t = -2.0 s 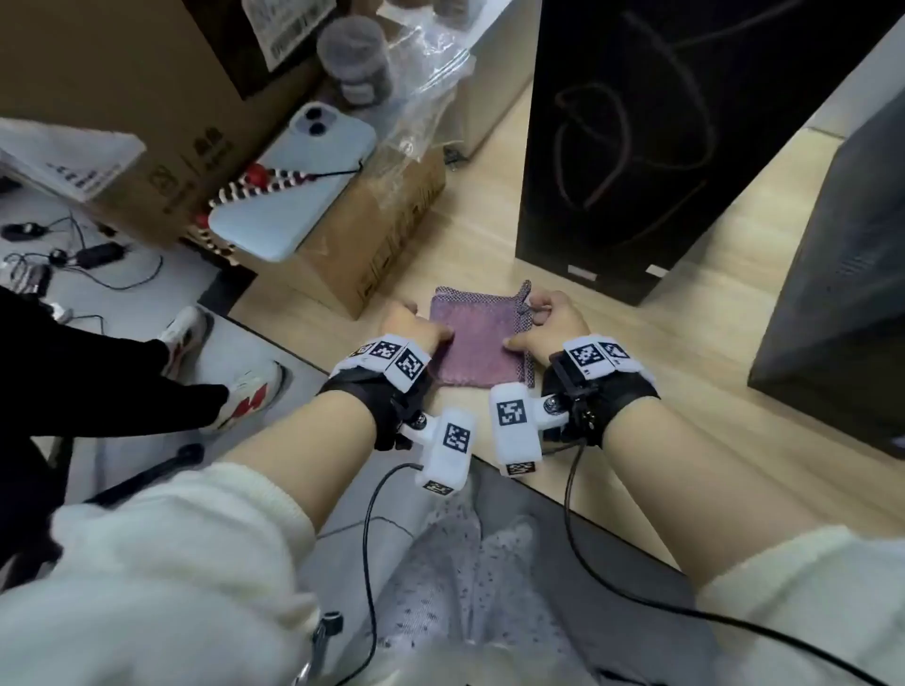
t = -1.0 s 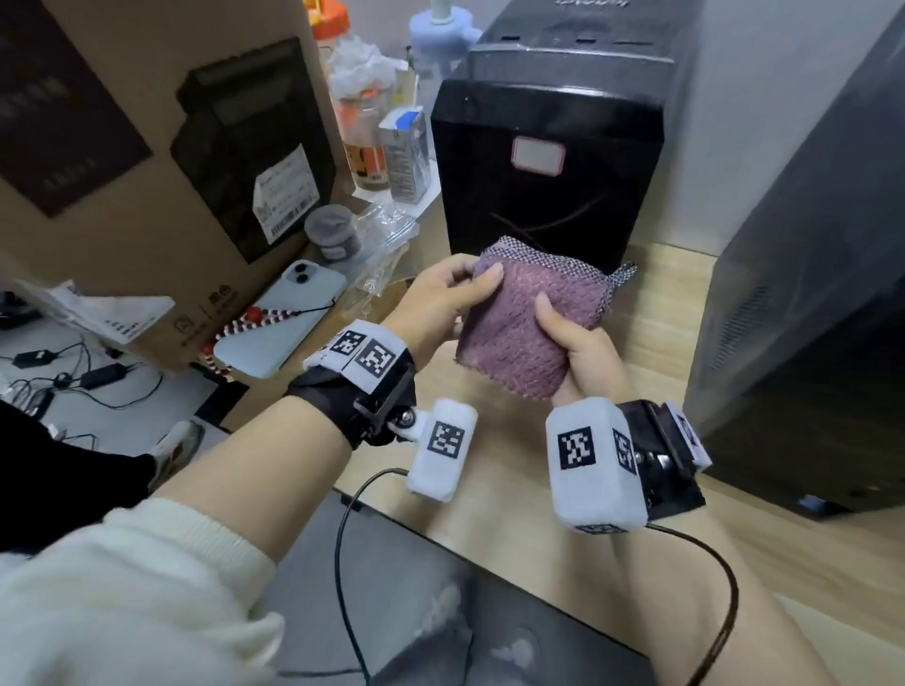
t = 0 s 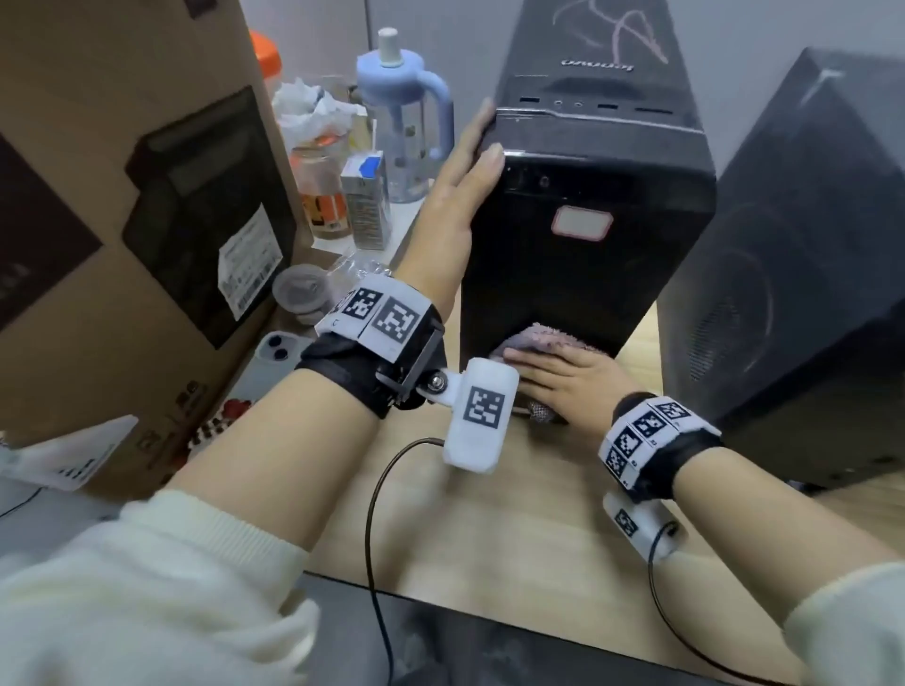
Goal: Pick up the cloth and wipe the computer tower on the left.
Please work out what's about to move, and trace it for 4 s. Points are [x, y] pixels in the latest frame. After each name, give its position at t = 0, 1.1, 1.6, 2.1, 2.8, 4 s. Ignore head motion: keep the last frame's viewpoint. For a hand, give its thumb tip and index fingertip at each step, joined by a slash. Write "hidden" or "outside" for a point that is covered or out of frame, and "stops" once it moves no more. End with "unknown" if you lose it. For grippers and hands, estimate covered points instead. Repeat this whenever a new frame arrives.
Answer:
purple-pink cloth: [544, 351] [607, 227] [538, 393] [542, 377] [551, 349] [490, 171]
left hand: [491, 159]/[486, 116] [515, 131]/[490, 146] [510, 133]/[487, 143] [514, 125]/[488, 127] [509, 123]/[485, 134] [482, 181]/[490, 164]
right hand: [545, 391]/[513, 367] [600, 246]/[574, 224] [546, 420]/[528, 402] [506, 390]/[479, 386] [571, 361]/[526, 334] [535, 196]/[477, 143]

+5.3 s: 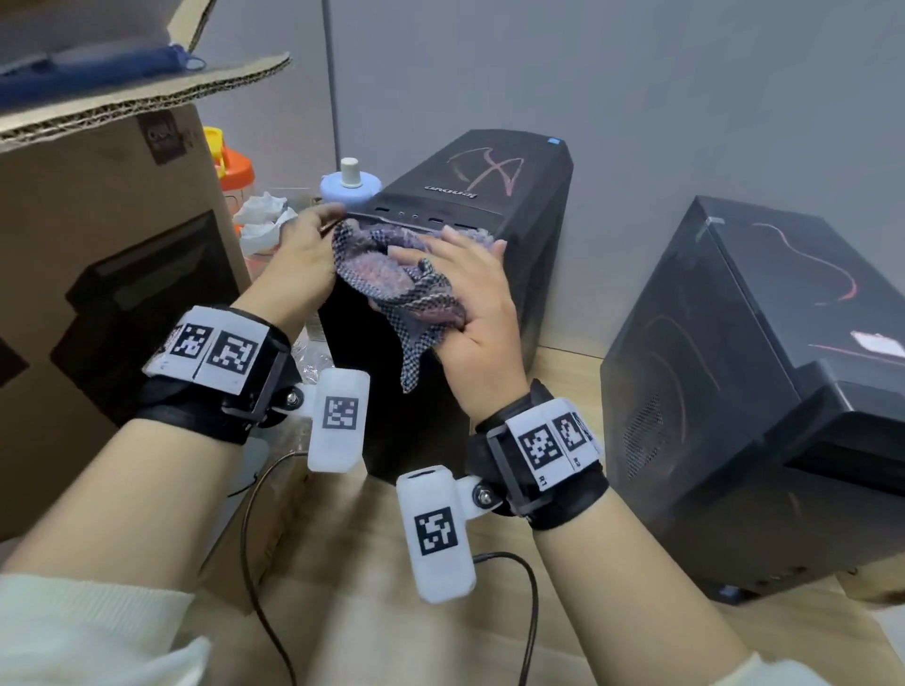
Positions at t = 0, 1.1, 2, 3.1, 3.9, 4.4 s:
purple-pink cloth: [406, 283] [511, 395] [510, 333] [497, 311] [517, 366] [521, 335]
black Lenovo computer tower: [452, 283] [485, 300] [492, 294] [477, 294] [484, 289] [485, 283]
left hand: [375, 237]/[358, 222] [403, 227]/[398, 204] [443, 241]/[412, 208] [455, 301]/[448, 238] [416, 304]/[428, 235] [412, 302]/[425, 233]
right hand: [421, 301]/[401, 244] [478, 386]/[459, 400] [496, 327]/[495, 347] [482, 322]/[489, 308] [509, 351]/[491, 378] [515, 328]/[502, 347]

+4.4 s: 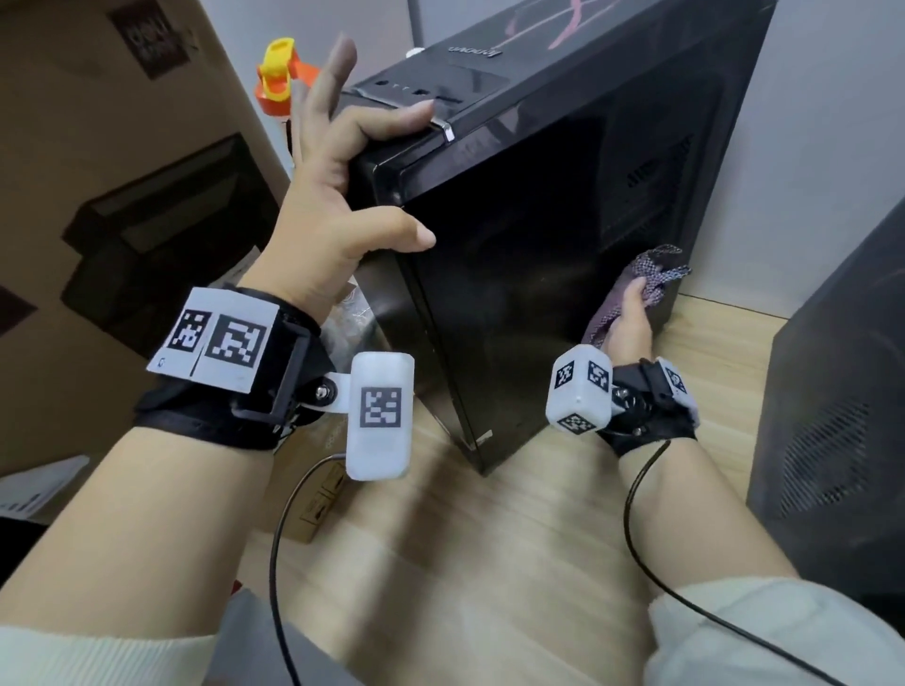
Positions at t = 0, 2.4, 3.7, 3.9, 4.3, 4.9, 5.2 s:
purple-pink cloth: [639, 286] [500, 59] outside [469, 38] outside [538, 11] outside
black Lenovo computer tower: [537, 212] [472, 223] [463, 215] [460, 235] [463, 218] [454, 228] [463, 214]
left hand: [429, 243]/[439, 133] [426, 178]/[406, 156] [403, 146]/[443, 84] [385, 141]/[440, 98] [386, 147]/[438, 91] [372, 169]/[442, 83] [383, 173]/[440, 72]
right hand: [628, 277]/[612, 301] [497, 89]/[516, 54] [551, 10]/[592, 15] [495, 35]/[499, 23] outside [547, 42]/[550, 47] outside

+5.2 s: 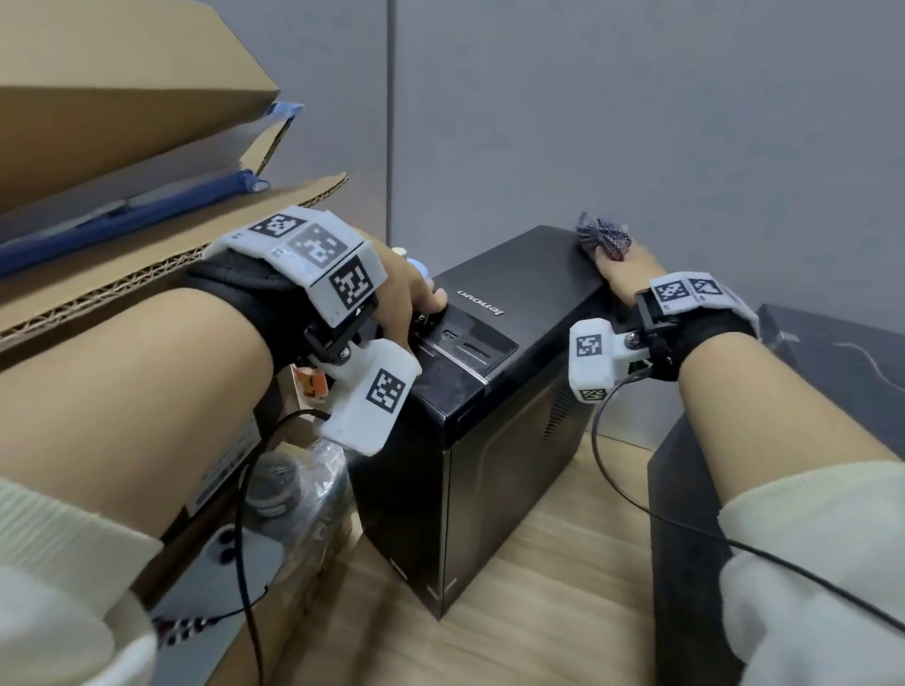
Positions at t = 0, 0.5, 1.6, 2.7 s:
purple-pink cloth: [602, 236] [526, 371] [545, 424] [482, 479]
black Lenovo computer tower: [474, 403] [491, 398] [521, 469] [542, 494]
left hand: [407, 365]/[440, 291] [405, 371]/[438, 296] [505, 412]/[421, 406] [457, 437]/[441, 404]
right hand: [592, 251]/[611, 236] [473, 414]/[505, 342] [501, 497]/[501, 382] [515, 522]/[494, 360]

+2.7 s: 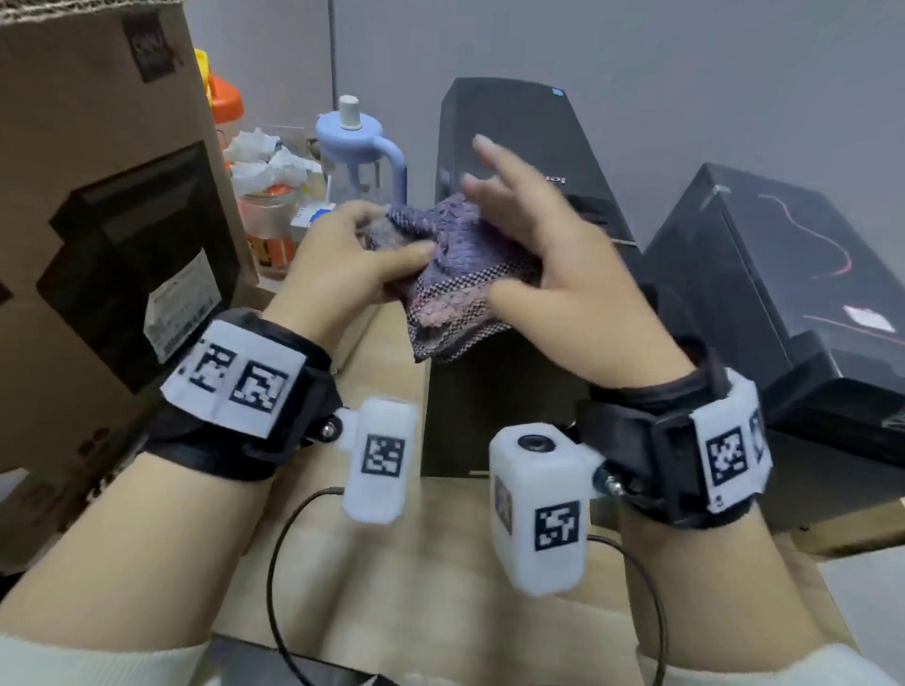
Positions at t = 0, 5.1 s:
black Lenovo computer tower: [516, 269] [564, 248]
right hand: [494, 290]/[473, 148] [598, 285]/[596, 248]

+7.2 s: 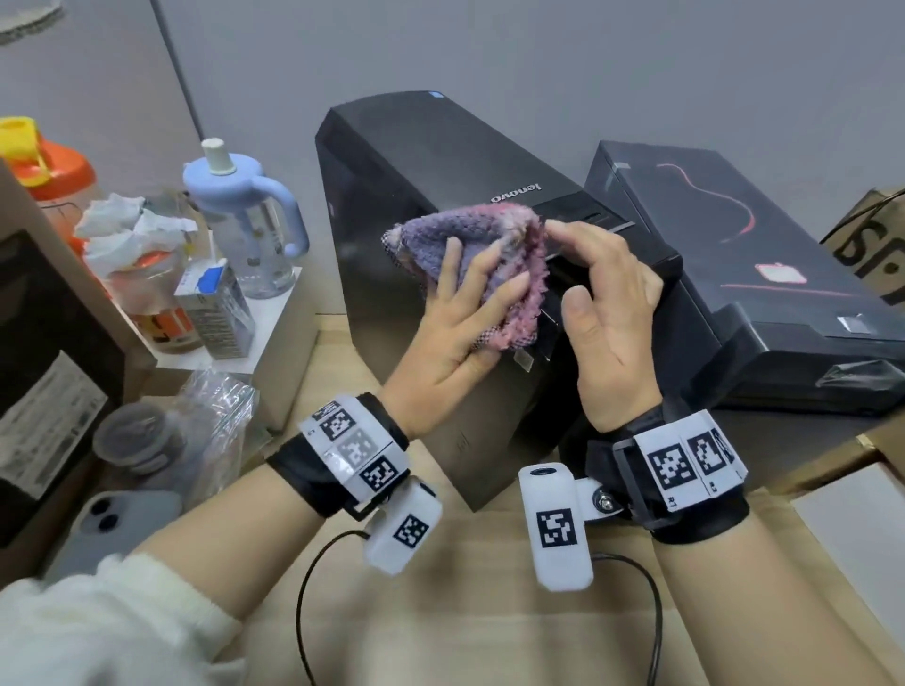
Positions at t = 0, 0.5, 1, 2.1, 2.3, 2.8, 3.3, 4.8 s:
purple-pink cloth: [474, 266] [375, 215] [463, 472] [442, 407] [383, 402] [373, 313] [408, 406] [590, 338]
black Lenovo computer tower: [474, 283] [473, 290] [464, 288] [465, 300] [462, 293] [472, 276] [460, 279] [469, 288]
left hand: [501, 333]/[524, 267] [416, 246]/[376, 229] [473, 468]/[484, 467] [443, 397]/[450, 399] [386, 393]/[405, 384] [381, 286]/[391, 311] [405, 386]/[423, 399] [528, 307]/[574, 271]
right hand: [585, 274]/[546, 217] [539, 290]/[521, 261] [532, 287]/[505, 266] [613, 278]/[515, 260] [593, 279]/[508, 263] [595, 283]/[510, 262] [561, 285]/[493, 252] [573, 359]/[608, 309]

